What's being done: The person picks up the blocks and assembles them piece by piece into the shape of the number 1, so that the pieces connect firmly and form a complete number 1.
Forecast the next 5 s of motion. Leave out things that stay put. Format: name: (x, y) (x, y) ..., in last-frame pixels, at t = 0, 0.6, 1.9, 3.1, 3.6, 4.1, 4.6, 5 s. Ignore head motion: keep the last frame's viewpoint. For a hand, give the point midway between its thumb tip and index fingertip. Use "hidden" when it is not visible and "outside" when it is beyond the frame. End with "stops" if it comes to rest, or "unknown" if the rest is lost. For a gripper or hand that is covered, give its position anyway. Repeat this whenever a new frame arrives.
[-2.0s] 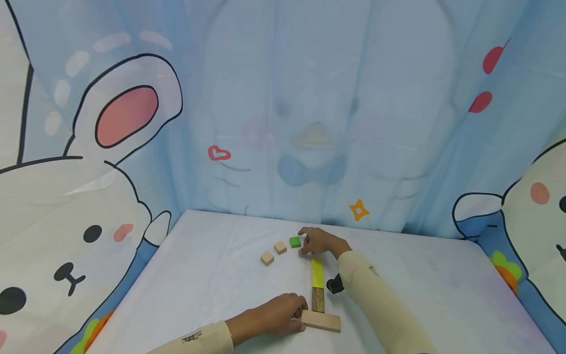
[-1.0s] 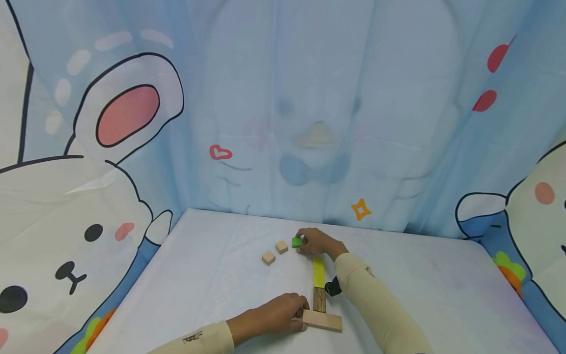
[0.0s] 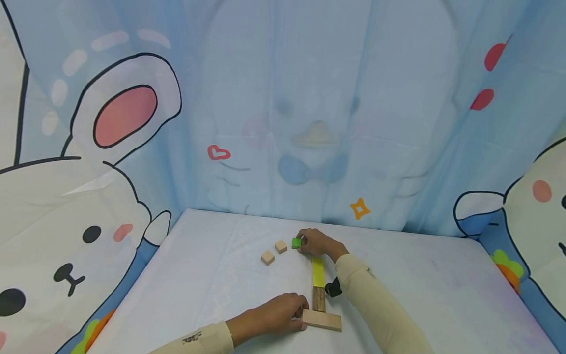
green cube: (296, 243) (297, 245) (301, 244) (306, 243) (311, 244) (315, 245) (320, 246) (321, 247)
right hand: (313, 243) (314, 244) (317, 244) (323, 243) (327, 244) (331, 246) (334, 246) (337, 246)

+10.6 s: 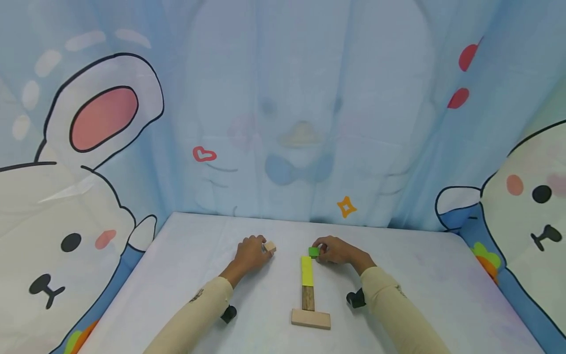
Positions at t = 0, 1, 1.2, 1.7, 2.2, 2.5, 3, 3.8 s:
plain wooden cube: (270, 246) (270, 247) (270, 247) (271, 248) (273, 246) (274, 246) (277, 247) (282, 247)
left hand: (285, 245) (285, 248) (285, 248) (285, 247) (287, 246) (288, 246) (290, 247) (296, 247)

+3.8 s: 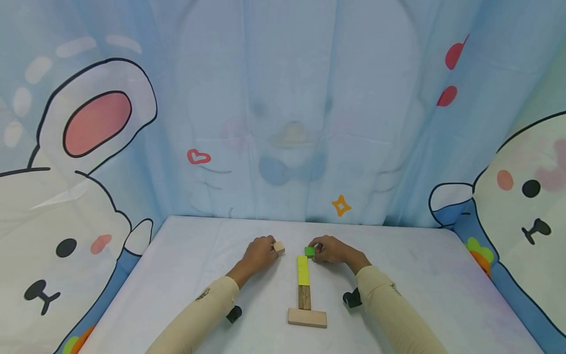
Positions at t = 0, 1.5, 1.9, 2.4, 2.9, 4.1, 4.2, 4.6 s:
plain wooden cube: (279, 247) (288, 248) (291, 248) (295, 248) stops
left hand: (292, 247) (302, 247) (304, 248) (309, 247) (310, 248) stops

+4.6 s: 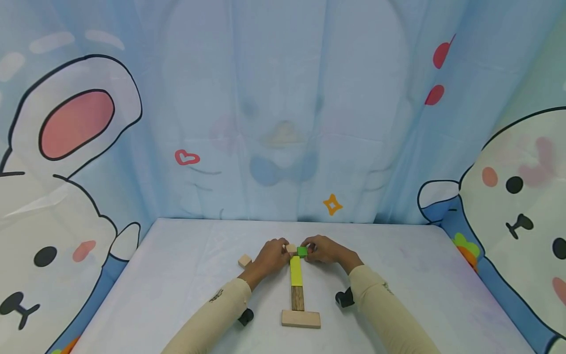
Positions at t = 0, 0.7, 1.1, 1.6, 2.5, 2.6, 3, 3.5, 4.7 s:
left hand: (306, 247) (307, 248) (307, 248) (307, 248) (297, 249) (295, 250) (287, 252) (273, 253) (262, 259)

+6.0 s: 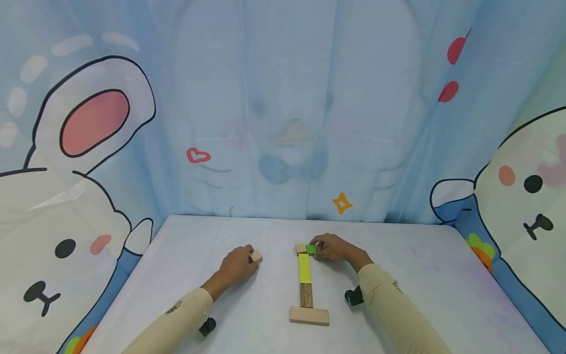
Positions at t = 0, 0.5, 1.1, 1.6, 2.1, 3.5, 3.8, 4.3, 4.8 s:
plain wooden cube: (256, 257) (258, 255) (262, 253) (265, 253) (269, 251) (279, 252) (282, 251) stops
left hand: (272, 256) (274, 254) (277, 253) (281, 253) (284, 250) (295, 251) (297, 251) (299, 251) (302, 251)

